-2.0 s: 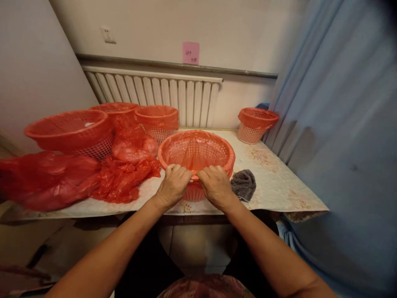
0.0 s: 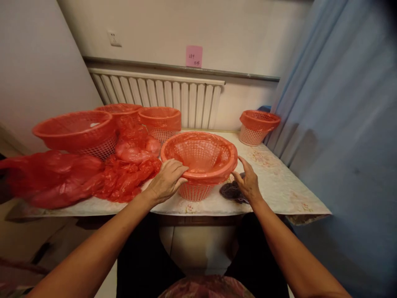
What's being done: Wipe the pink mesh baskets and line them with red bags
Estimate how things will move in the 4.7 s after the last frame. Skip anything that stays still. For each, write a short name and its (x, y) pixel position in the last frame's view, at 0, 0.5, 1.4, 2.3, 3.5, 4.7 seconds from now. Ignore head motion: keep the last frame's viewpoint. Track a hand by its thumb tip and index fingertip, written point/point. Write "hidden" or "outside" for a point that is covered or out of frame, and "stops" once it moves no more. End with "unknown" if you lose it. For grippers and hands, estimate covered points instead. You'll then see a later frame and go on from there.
pink mesh basket with red liner: (198, 164) (202, 161) (201, 157) (192, 160) (204, 159) (224, 124)
gray cloth: (232, 191) (242, 184) (242, 185) hidden (220, 202) (220, 202)
left hand: (188, 179)/(189, 170) (204, 181)/(205, 173) (193, 155)/(189, 160) (188, 165)/(184, 169) (213, 185)/(214, 176) (189, 175)/(186, 170)
right hand: (232, 171)/(238, 156) (238, 192)/(238, 187) (248, 191)/(245, 187) unknown

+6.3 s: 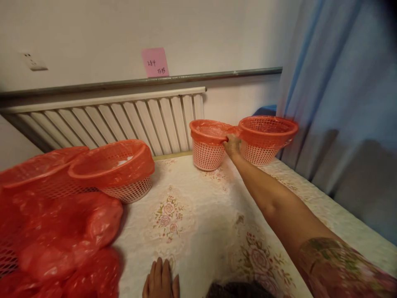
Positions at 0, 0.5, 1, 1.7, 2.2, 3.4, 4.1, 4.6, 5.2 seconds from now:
pink mesh basket with red liner: (210, 144) (217, 143) (219, 143) (218, 142) (215, 143) (216, 143) (218, 147) stops
left hand: (170, 276)/(166, 261) (170, 276)/(166, 261) (169, 276)/(166, 261) (171, 277)/(167, 262) (171, 277)/(167, 262) (172, 279)/(168, 262) (172, 284)/(168, 265) (173, 291)/(169, 269) outside
right hand: (226, 142)/(224, 141) (229, 141)/(227, 141) (231, 142)/(229, 142) (229, 142)/(227, 141) (226, 141)/(224, 140) (227, 144)/(226, 135) (219, 273)/(211, 266) outside outside

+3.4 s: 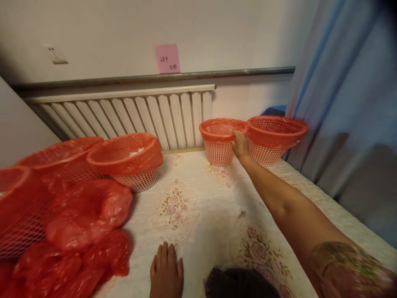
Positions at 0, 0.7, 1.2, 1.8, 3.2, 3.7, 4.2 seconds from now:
pink mesh basket: (17, 219) (17, 219) (17, 219) (17, 219) (40, 209) outside (38, 164)
red bag with white paper inside: (15, 190) (15, 190) (15, 190) (15, 190) (59, 186) (10, 159) (101, 109)
left hand: (176, 260)/(172, 246) (175, 263)/(173, 248) (177, 270)/(173, 252) outside/(165, 293) outside/(152, 293) outside/(150, 294) outside
right hand: (233, 142)/(232, 132) (220, 257)/(212, 251) outside outside outside outside unknown

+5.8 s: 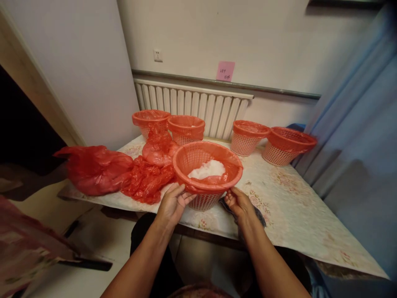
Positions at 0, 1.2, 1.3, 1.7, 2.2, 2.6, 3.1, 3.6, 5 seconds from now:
left hand: (187, 186)/(184, 184) (189, 177)/(188, 176) (190, 177)/(188, 179) (204, 195)/(206, 185) (205, 190)/(209, 185) (204, 187)/(207, 186) (196, 193)/(199, 194) (193, 194)/(196, 194) (175, 168)/(175, 167)

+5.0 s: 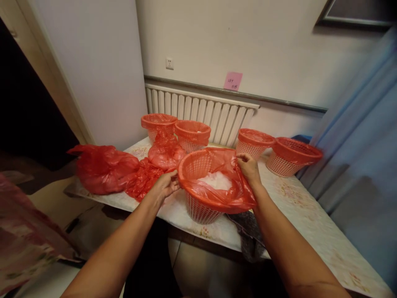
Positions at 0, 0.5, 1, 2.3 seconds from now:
left hand: (182, 172)/(182, 171) (184, 171)/(186, 163) unknown
right hand: (236, 159)/(236, 157) (236, 159)/(235, 157) (236, 160)/(235, 157) (256, 180)/(252, 172)

